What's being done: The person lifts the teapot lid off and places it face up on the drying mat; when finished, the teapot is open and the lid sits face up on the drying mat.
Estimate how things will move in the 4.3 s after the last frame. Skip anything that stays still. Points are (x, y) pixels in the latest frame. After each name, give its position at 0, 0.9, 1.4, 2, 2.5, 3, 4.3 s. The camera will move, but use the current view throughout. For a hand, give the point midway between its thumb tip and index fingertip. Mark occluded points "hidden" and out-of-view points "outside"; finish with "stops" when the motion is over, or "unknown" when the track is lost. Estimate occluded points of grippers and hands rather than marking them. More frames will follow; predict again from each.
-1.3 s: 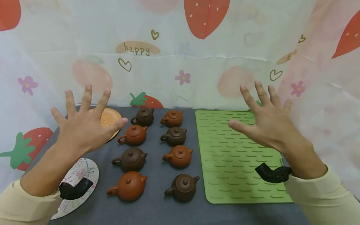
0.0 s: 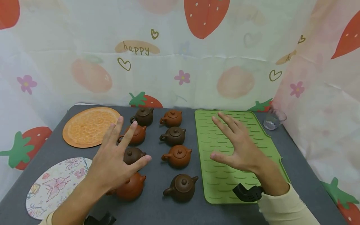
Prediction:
dark brown teapot lid: (183, 183) (183, 183) (183, 183) (183, 183) (183, 183) (183, 182) (198, 161)
left hand: (143, 138) (165, 160) (172, 170) (173, 177) (172, 184) stops

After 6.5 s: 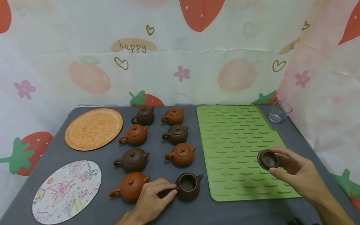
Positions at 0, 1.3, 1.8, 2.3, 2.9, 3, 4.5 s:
dark brown teapot lid: (268, 160) (276, 173) (276, 176) (274, 178) stops
left hand: (177, 184) (177, 184) (177, 184) (177, 184) (175, 181) (173, 179) (121, 168)
right hand: (261, 156) (267, 167) (267, 169) (264, 171) (272, 164) (274, 162) (235, 150)

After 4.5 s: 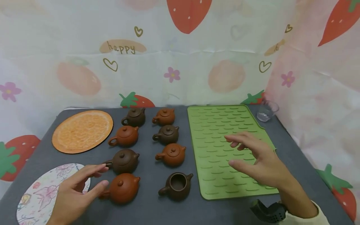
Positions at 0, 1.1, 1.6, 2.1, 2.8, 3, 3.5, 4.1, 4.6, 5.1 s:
red clay teapot lid: (121, 184) (121, 184) (121, 184) (121, 184) (121, 184) (120, 184) (118, 184) (116, 181) (122, 173) (133, 165)
left hand: (110, 169) (111, 179) (112, 183) stops
right hand: (222, 147) (162, 153) (143, 159) (128, 166) (121, 177) (121, 178) (120, 178) (125, 175) (128, 161) (140, 156)

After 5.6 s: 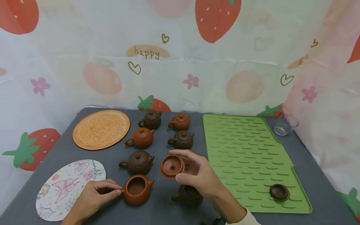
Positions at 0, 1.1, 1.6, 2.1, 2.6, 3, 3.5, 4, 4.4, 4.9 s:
red clay teapot lid: (172, 166) (212, 172) (228, 175) (240, 182) (241, 187) stops
left hand: (125, 184) (125, 184) (124, 184) (125, 184) (124, 184) (125, 184) (124, 184) (125, 183) (123, 177) (127, 165)
right hand: (172, 159) (210, 167) (225, 170) (235, 175) (234, 179) (234, 182) (233, 182) (233, 181) (237, 178) (244, 169)

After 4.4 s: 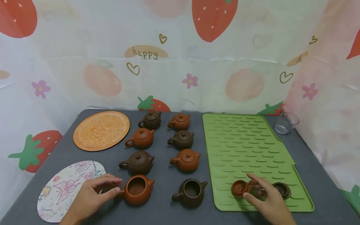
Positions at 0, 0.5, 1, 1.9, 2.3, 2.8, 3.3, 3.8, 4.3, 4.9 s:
red clay teapot lid: (188, 156) (188, 156) (188, 156) (188, 156) (188, 156) (188, 156) (188, 156) (186, 156) (186, 154) (190, 148)
left hand: (124, 178) (127, 165) (144, 149) (172, 141) (173, 142) (175, 146) (177, 152) (175, 156) stops
right hand: (238, 177) (244, 167) (232, 152) (200, 139) (194, 140) (189, 143) (186, 147) (185, 151) (185, 151) (191, 147)

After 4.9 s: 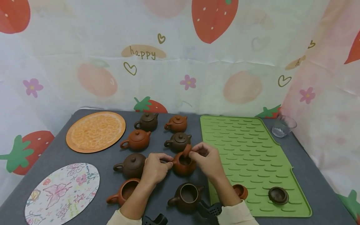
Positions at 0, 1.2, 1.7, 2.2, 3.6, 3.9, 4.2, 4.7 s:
red clay teapot lid: (187, 151) (208, 143) (224, 145) (240, 148) (263, 167) (262, 171) (263, 173) (265, 177)
right hand: (188, 150) (203, 139) (217, 143) (232, 146) (251, 162) (251, 166) (251, 168) (253, 172)

